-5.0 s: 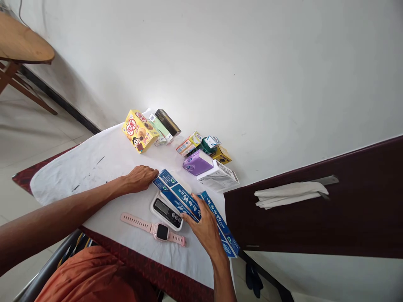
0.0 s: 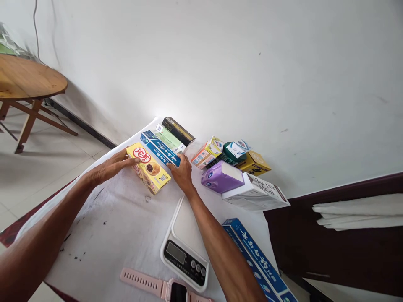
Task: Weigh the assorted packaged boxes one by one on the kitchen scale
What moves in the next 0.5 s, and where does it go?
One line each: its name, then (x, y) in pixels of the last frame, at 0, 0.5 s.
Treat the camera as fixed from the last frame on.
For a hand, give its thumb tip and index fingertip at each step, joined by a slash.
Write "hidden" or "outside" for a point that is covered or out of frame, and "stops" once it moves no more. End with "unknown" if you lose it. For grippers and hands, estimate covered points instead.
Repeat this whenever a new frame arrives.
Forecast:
blue toothpaste box: (161, 149) (167, 140)
right hand: (169, 163)/(173, 156) (175, 152)/(181, 144)

